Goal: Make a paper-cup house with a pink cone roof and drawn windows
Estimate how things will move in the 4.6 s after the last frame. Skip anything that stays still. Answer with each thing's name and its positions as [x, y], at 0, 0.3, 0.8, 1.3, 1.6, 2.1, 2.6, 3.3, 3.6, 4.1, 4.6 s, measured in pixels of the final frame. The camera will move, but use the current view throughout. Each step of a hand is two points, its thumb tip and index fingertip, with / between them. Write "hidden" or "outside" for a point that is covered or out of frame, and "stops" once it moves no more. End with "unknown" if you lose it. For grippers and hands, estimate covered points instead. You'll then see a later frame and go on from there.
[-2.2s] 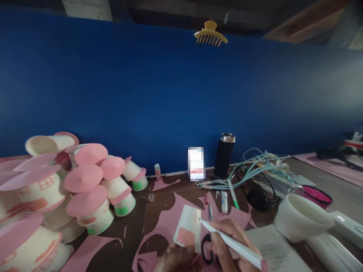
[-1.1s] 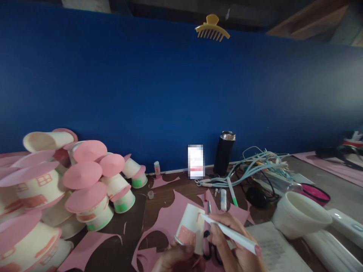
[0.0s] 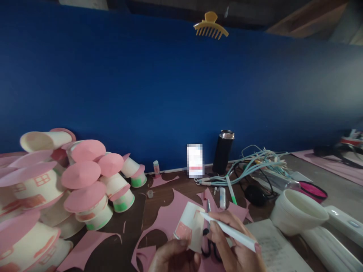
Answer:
white marker with pink end: [229, 231] [230, 231] [230, 230] [230, 232] [229, 234] [227, 236] stops
left hand: [189, 241]/[192, 224] [187, 240]/[189, 225] [185, 239]/[186, 230] [186, 238]/[187, 228] [185, 238]/[190, 220] [185, 237]/[188, 224] [184, 237]/[188, 224] [188, 239]/[192, 227] [188, 238]/[196, 232] [188, 240]/[194, 229] [184, 238]/[186, 231]
right hand: [214, 226]/[208, 216] [215, 227]/[208, 217] [215, 228]/[209, 217] [214, 227]/[207, 218] [214, 229]/[208, 221] [211, 230]/[206, 224] [210, 231]/[204, 226] stops

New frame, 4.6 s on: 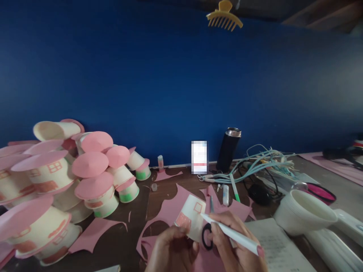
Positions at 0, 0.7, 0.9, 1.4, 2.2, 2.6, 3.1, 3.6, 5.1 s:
white marker with pink end: [231, 233] [238, 230] [238, 228] [237, 228] [235, 230] [233, 231] [230, 233] [241, 228] [232, 229]
left hand: [188, 230]/[190, 224] [189, 232]/[192, 223] [190, 232]/[194, 221] [191, 232]/[196, 219] [191, 232]/[195, 221] [190, 233]/[197, 224] [190, 231]/[196, 222] [191, 230]/[195, 223] [192, 233]/[194, 227]
right hand: [216, 227]/[210, 220] [219, 224]/[214, 216] [220, 222]/[214, 213] [220, 222]/[214, 213] [218, 225]/[212, 216] [217, 226]/[211, 217] [216, 228]/[210, 220] [222, 221]/[217, 213] [217, 224]/[211, 217]

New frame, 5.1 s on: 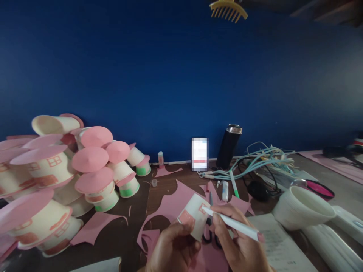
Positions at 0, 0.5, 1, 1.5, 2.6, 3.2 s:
left hand: [192, 227]/[194, 221] [191, 226]/[195, 220] [190, 225]/[195, 220] [190, 226]/[194, 221] [188, 225]/[191, 217] [188, 224]/[191, 214]

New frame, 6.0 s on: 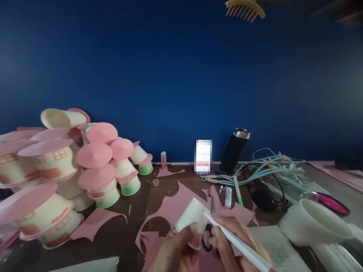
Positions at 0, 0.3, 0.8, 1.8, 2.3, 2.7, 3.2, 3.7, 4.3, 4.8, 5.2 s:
white marker with pink end: hidden [237, 244] [241, 244] [242, 241] [237, 243] [236, 241] [236, 241] [234, 244] [231, 247] [229, 249] [245, 239]
left hand: [196, 224]/[196, 232] [198, 225]/[196, 234] [196, 225]/[193, 238] [191, 221]/[190, 234] [193, 221]/[196, 227] [194, 221]/[197, 232] [188, 215]/[196, 215] [189, 216]/[197, 217] [188, 216]/[196, 221] [188, 216]/[196, 224] [187, 216]/[194, 217]

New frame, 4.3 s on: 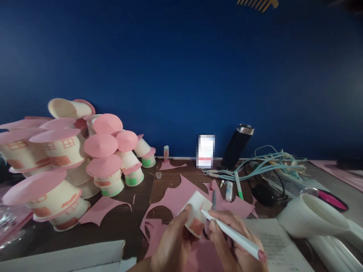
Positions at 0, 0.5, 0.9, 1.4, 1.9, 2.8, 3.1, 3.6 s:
white marker with pink end: [233, 233] [231, 235] [246, 227] [240, 228] stops
left hand: [192, 205]/[199, 210] [192, 205]/[199, 213] [190, 206]/[197, 207] [191, 207]/[196, 207] [191, 206]/[196, 205] stops
right hand: [215, 225]/[210, 214] [213, 227]/[208, 215] [223, 220]/[219, 209] [219, 220]/[215, 209] stops

